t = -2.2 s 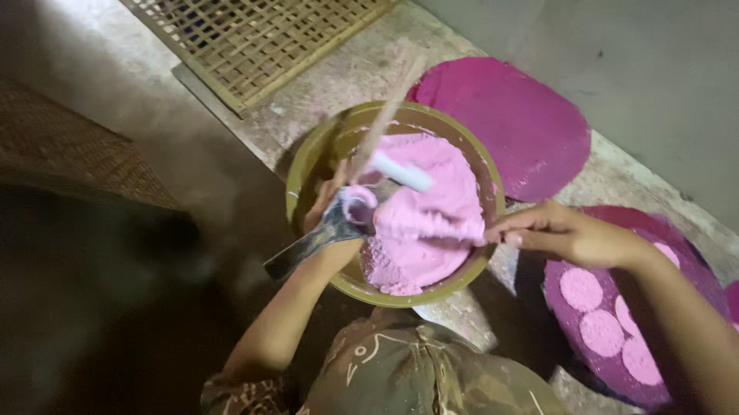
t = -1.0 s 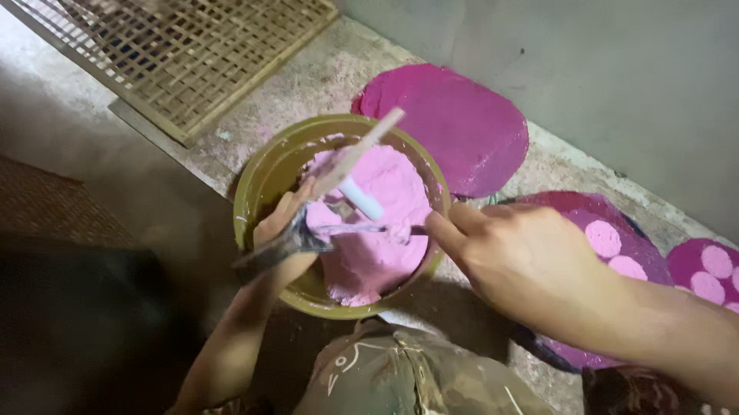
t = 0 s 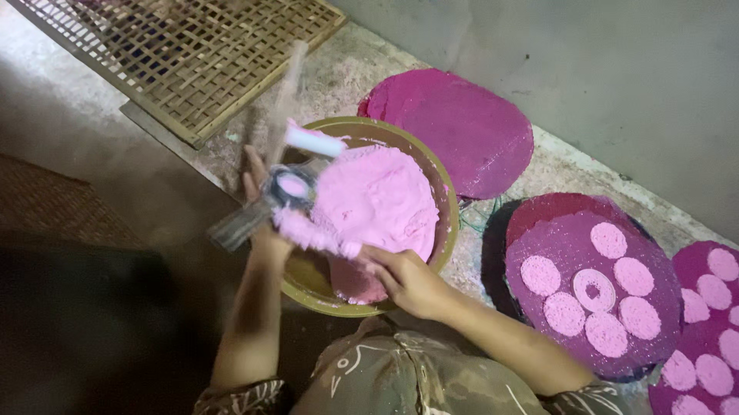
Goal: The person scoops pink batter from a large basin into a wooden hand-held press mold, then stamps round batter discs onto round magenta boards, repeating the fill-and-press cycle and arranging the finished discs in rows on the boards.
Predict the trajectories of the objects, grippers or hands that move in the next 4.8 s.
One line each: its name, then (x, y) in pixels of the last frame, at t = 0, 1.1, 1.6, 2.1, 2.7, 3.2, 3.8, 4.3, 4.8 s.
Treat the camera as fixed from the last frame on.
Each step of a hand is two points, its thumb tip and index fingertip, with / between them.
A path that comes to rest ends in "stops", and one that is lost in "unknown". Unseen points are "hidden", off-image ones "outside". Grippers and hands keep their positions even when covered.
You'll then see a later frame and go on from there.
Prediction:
wooden hand press with brass cylinder: (286, 187) (558, 398) (675, 391) outside (658, 333) (656, 322) (660, 342) (716, 410) (722, 407)
wooden-handled batter spatula: (341, 246) (336, 310) stops
thin white ring mold: (593, 290) (593, 290) (593, 290) (593, 290) (593, 290) (593, 290) (590, 321) (588, 318) (584, 318)
left hand: (302, 178)/(259, 149) outside/(561, 409) (593, 324)/(604, 294) (570, 299)/(574, 286) (610, 230)/(629, 240) (617, 219)/(641, 235) (567, 317)/(579, 307) (556, 329)/(572, 323) (549, 326)/(574, 312)
right hand: (373, 270)/(356, 247) outside/(615, 404) outside outside/(710, 405) (687, 375)/(655, 406) (677, 361)/(648, 382) (707, 400)/(638, 385) outside/(658, 410) outside/(673, 411)

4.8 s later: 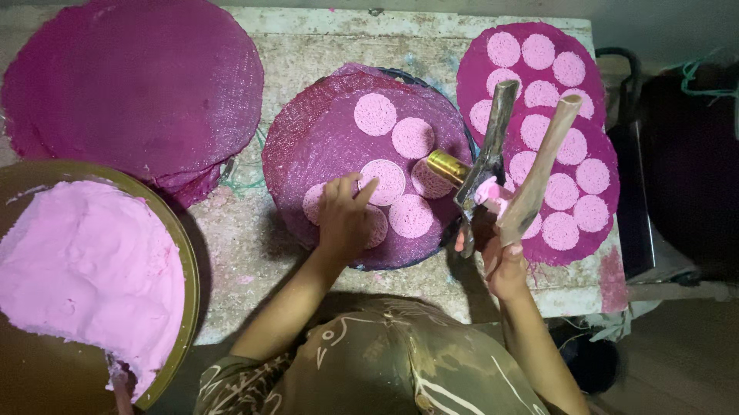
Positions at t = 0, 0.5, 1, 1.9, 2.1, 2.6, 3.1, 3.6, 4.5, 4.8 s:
wooden hand press with brass cylinder: (497, 193) (492, 195) (497, 195) (502, 202) (502, 199) (462, 187) (470, 185) (379, 188) (353, 153) (338, 147)
thin white ring mold: (381, 182) (380, 182) (379, 182) (324, 139) (324, 139) (324, 139) (345, 175) (339, 178) stops
left hand: (361, 209)/(373, 182) (362, 214)/(374, 187) (363, 200)/(374, 164) (318, 151)/(277, 104) (282, 156)/(282, 139) (336, 216)/(280, 167) (360, 202)/(314, 149) (272, 147)/(314, 103) (261, 109)/(278, 118) (236, 93)/(258, 107)
right hand: (518, 248)/(474, 216) (512, 249)/(470, 219) (513, 250)/(481, 213) (519, 253)/(480, 219) (518, 253)/(480, 219) (491, 236)/(455, 198) (497, 239)/(458, 210) (437, 199)/(423, 227) (386, 168)/(406, 172) (369, 166)/(383, 158)

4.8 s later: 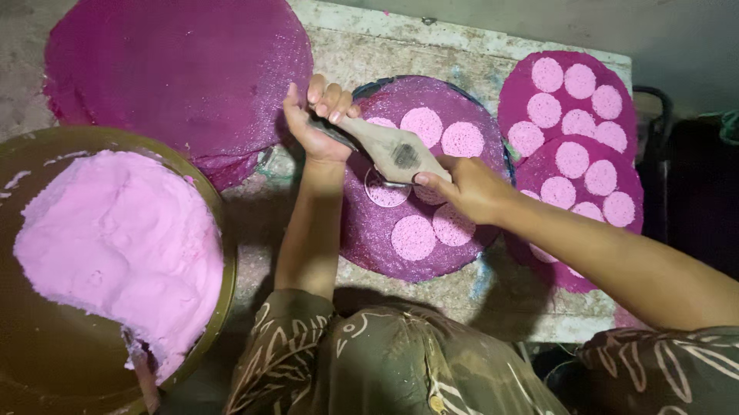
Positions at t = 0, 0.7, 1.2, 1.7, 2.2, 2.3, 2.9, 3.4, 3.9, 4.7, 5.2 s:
wooden hand press with brass cylinder: (396, 156) (404, 156) (429, 171) (527, 209) (552, 221) (552, 221) (498, 203) (223, 118) (220, 135) stops
thin white ring mold: (387, 186) (387, 186) (387, 186) (386, 185) (383, 184) (383, 182) (292, 261) (288, 270) (291, 276) stops
round magenta mesh sheet with batter discs: (418, 181) (418, 181) (418, 181) (418, 181) (418, 181) (418, 181) (418, 181) (418, 181) (412, 191) (409, 185) (403, 185)
left hand: (292, 88)/(312, 104) (303, 87)/(324, 101) (355, 178)/(359, 173) (363, 201)/(378, 174) (388, 203)/(368, 149) (389, 204)/(370, 149) (306, 277)/(278, 233) (298, 281)/(284, 257) (334, 203)/(338, 182) (343, 158)/(331, 134) (331, 159)/(324, 134)
right hand: (417, 177)/(425, 170) (426, 172)/(440, 181) (474, 213)/(445, 189) (547, 258)/(503, 224) (564, 266)/(524, 225) (563, 267)/(524, 226) (502, 235)/(472, 201) (240, 154)/(251, 120) (502, 160)/(504, 156) (492, 177)/(498, 174) (478, 183)/(492, 178)

